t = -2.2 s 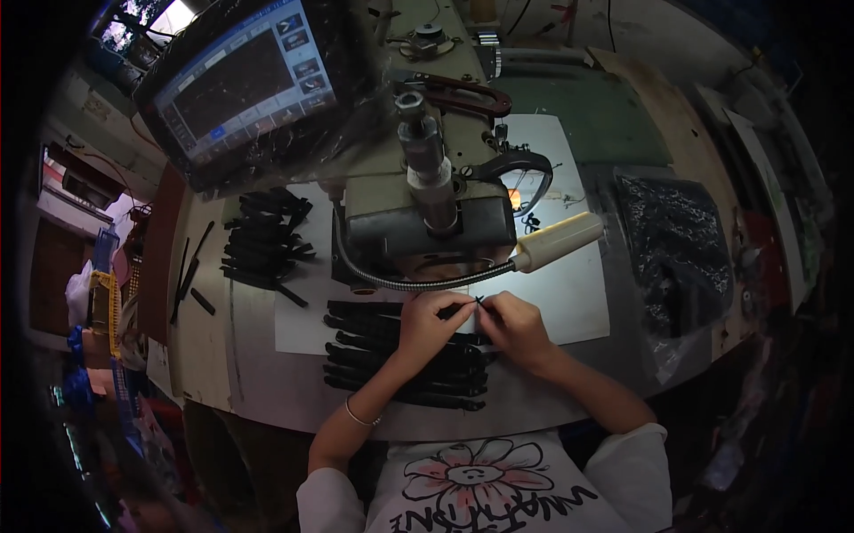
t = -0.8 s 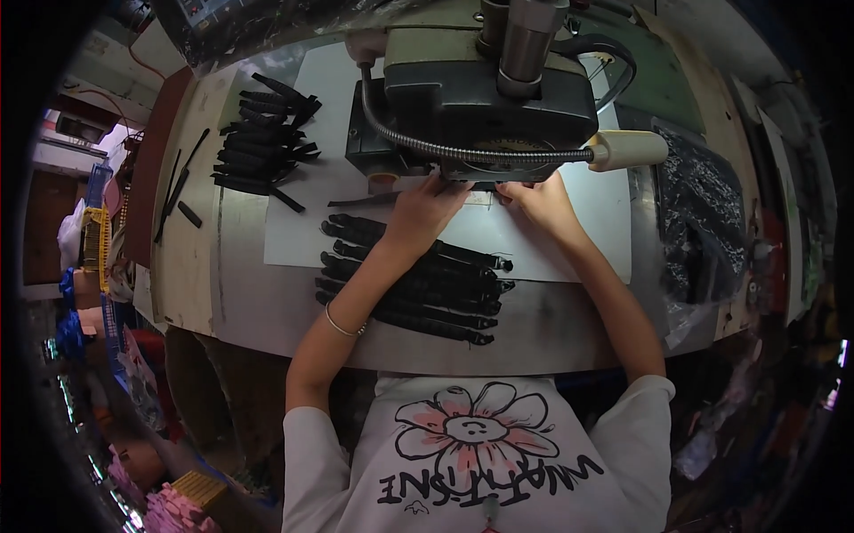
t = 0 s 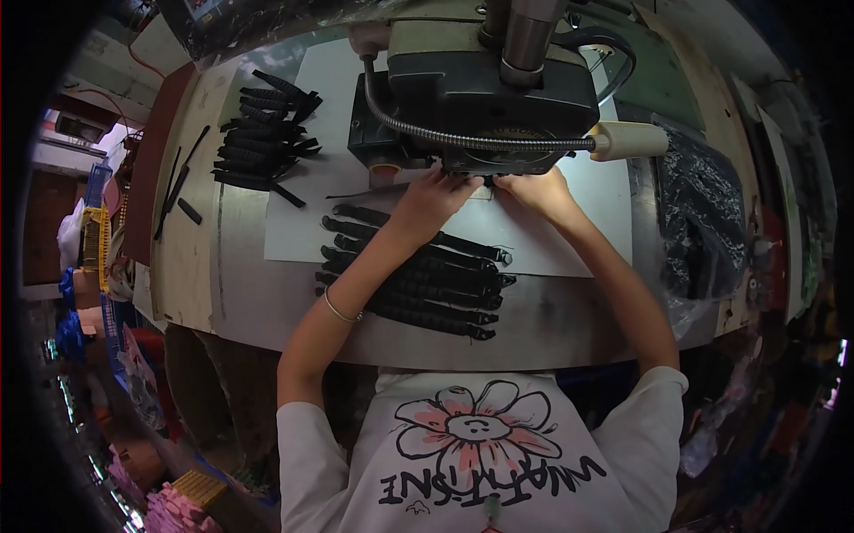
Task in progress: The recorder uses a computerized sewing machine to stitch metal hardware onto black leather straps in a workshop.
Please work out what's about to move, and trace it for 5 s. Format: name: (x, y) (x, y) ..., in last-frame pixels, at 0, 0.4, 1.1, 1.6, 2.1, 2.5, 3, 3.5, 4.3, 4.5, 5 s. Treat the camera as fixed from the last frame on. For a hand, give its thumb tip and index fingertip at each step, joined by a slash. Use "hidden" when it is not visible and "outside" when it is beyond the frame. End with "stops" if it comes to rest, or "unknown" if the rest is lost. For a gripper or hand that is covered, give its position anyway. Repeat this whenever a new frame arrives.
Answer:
black leather strap: (404, 191) (403, 191) (408, 188) (410, 179) (410, 177) (411, 177) (435, 209) (435, 207) (434, 205) (458, 204) (439, 213)
left hand: (463, 192)/(475, 178) (463, 192)/(475, 181) (448, 210)/(481, 190) (447, 218)/(475, 186) (447, 218)/(478, 187) (442, 216)/(475, 188) (454, 228)/(474, 245) (379, 266)/(390, 299) (374, 203)/(366, 185) (455, 220)/(458, 218) (484, 208)/(481, 219)
right hand: (493, 177)/(506, 175) (498, 186)/(497, 176) (498, 187)/(499, 178) (497, 184)/(508, 181) (498, 185)/(506, 178) (500, 188)/(503, 174) (473, 249)/(477, 244) (353, 185)/(357, 181) (557, 160)/(564, 156) (558, 170)/(562, 165) (501, 240)/(509, 235)

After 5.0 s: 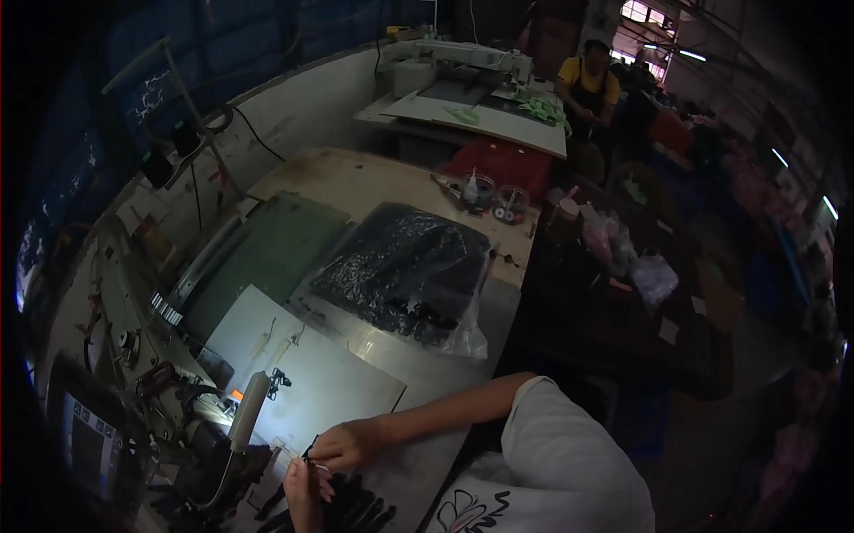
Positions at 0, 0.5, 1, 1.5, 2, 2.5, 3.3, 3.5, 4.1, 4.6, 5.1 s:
black leather strap: (291, 488) (298, 469) (293, 465) (296, 477) (295, 485) (291, 485) (293, 488) stops
small black metal buckle: hidden hidden hidden hidden (327, 447) (318, 430) (314, 446) stops
left hand: (303, 461)/(312, 464) (308, 474)/(308, 470) (304, 480)/(312, 476) (328, 436)/(306, 428) (323, 452)/(316, 451) (310, 454)/(307, 454) (319, 457)/(314, 458) stops
right hand: (327, 465)/(325, 460) (313, 471)/(314, 469) (347, 329)/(348, 329) (354, 328)/(352, 326) (330, 443)/(328, 441) (322, 428)/(324, 426) (322, 446)/(321, 442) (321, 447)/(321, 442) (324, 452)/(324, 449) (325, 445)/(324, 443) (324, 454)/(323, 450)

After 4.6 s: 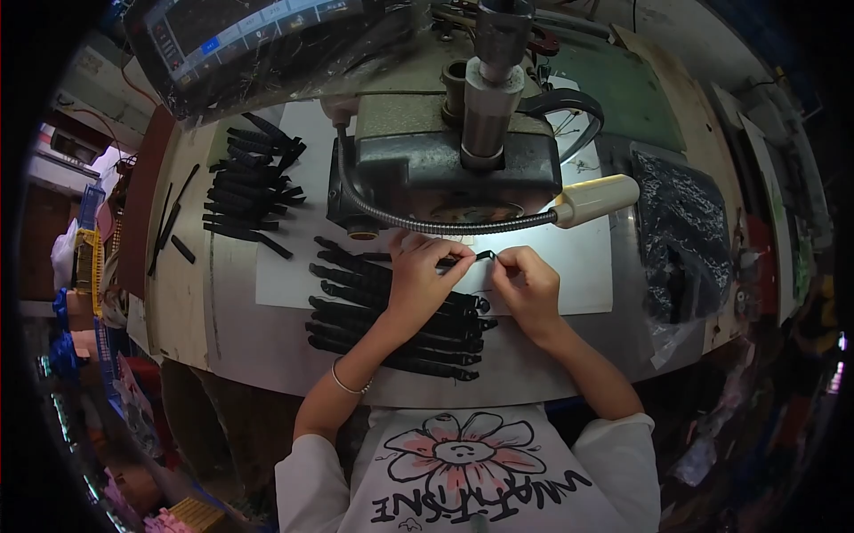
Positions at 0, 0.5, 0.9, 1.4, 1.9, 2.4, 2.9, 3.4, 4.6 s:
black leather strap: (414, 260) (412, 261) (411, 260) (408, 261) (410, 265) (407, 249) (396, 224) (395, 218) (395, 229)
small black metal buckle: (491, 255) (487, 254) (487, 256) (479, 272) (480, 275) hidden hidden hidden hidden
left hand: (469, 260)/(463, 258) (476, 265)/(471, 262) (471, 264)/(463, 259) (472, 285)/(476, 261) (471, 284)/(462, 271) (452, 257)/(456, 236) (429, 234)/(445, 220) (441, 237)/(458, 222) (433, 239)/(450, 225)
right hand: (498, 264)/(504, 263) (488, 269)/(498, 268) (489, 269)/(500, 266) (488, 281)/(488, 265) (485, 279)/(485, 272) (481, 250)/(482, 250) (471, 220)/(477, 204) (473, 221)/(481, 194) (478, 231)/(477, 222)

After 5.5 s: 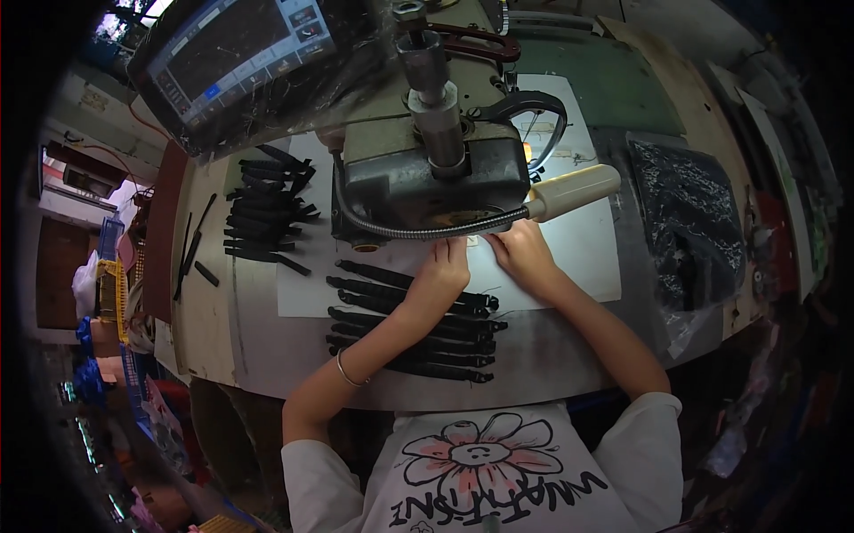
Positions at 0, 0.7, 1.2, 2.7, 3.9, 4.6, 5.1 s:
black leather strap: hidden hidden (416, 252) (450, 264) (443, 271) (432, 270) (432, 270)
small black metal buckle: hidden hidden (483, 248) (533, 272) (527, 280) (513, 281) (513, 281)
small dark thread snips: hidden hidden hidden (556, 279) (561, 283) (524, 316) (546, 314)
left hand: (446, 259)/(454, 233) (449, 262)/(462, 234) (457, 264)/(454, 246) (365, 265)/(365, 241) (331, 260)/(336, 248) stops
right hand: (485, 233)/(486, 228) (486, 238)/(490, 229) (485, 247)/(491, 243) (542, 282)/(546, 266) (544, 283)/(546, 276) (510, 318)/(516, 306) (525, 304)/(529, 296)

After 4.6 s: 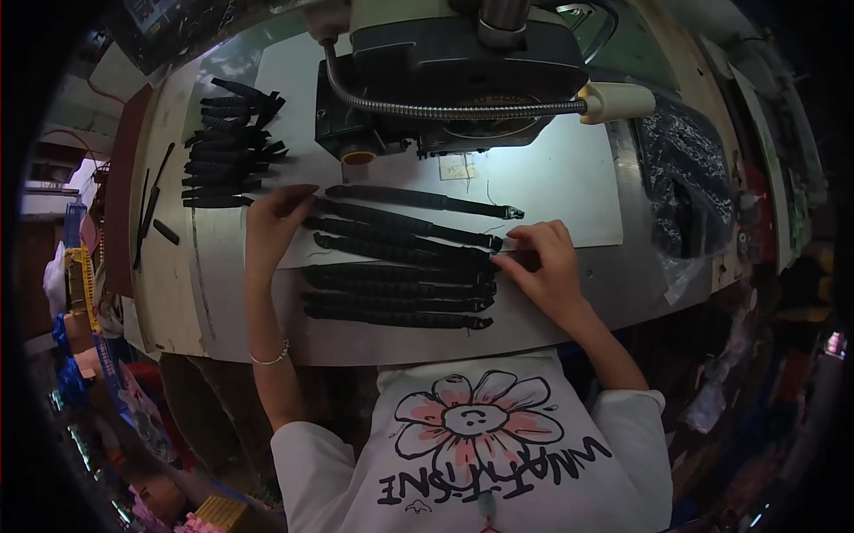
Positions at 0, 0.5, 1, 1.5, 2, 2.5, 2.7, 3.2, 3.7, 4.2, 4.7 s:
bunch of black straps with buckles: (400, 280) (400, 280) (400, 280) (400, 280) (400, 280) (400, 280) (408, 264) (474, 298) hidden hidden hidden
small dark thread snips: (523, 255) (546, 253) (535, 256) (535, 246) (539, 253) hidden hidden hidden hidden hidden hidden
left hand: (308, 201)/(312, 187) (304, 200)/(308, 185) (309, 202)/(312, 188) (304, 206)/(305, 196) (318, 202)/(320, 191) (312, 300)/(301, 287) outside/(309, 529) outside (450, 506)/(455, 442) (516, 459)/(515, 445) (353, 286)/(348, 277)
right hand: (506, 256)/(514, 243) (523, 242)/(527, 232) (513, 249)/(515, 240) (518, 241)/(523, 235) (520, 244)/(523, 234) (397, 265)/(399, 201) (379, 293)/(375, 200) (466, 301)/(454, 279) (571, 393)/(594, 378) (661, 210)/(660, 196) (517, 118)/(516, 112)

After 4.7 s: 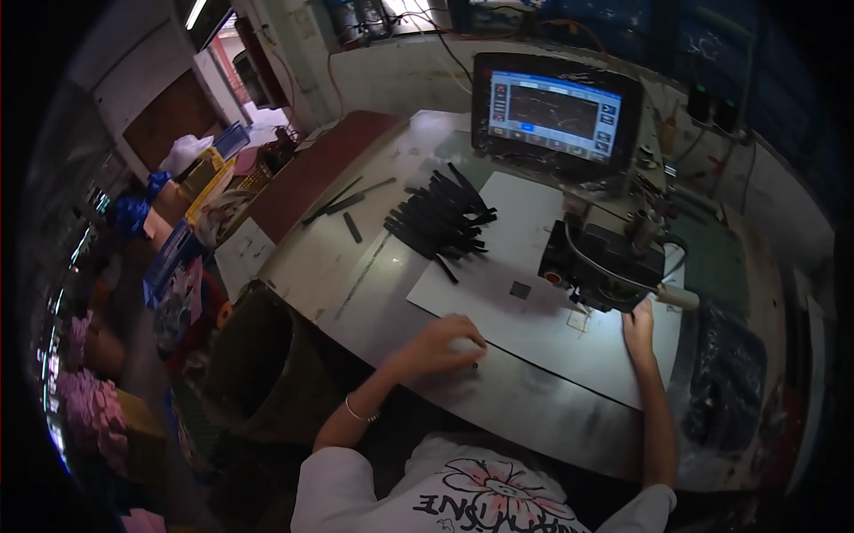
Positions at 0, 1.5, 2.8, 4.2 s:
black leather strap: (427, 251) (531, 331) (530, 329) (545, 331)
small black metal buckle: hidden (638, 345) (568, 370) (596, 351)
left hand: (480, 353)/(479, 347) (545, 351)/(539, 341) (507, 343)/(510, 324) (583, 348)/(581, 346)
right hand: (625, 309)/(626, 304) (633, 349)/(641, 344) (572, 373)/(576, 369) (597, 356)/(597, 358)

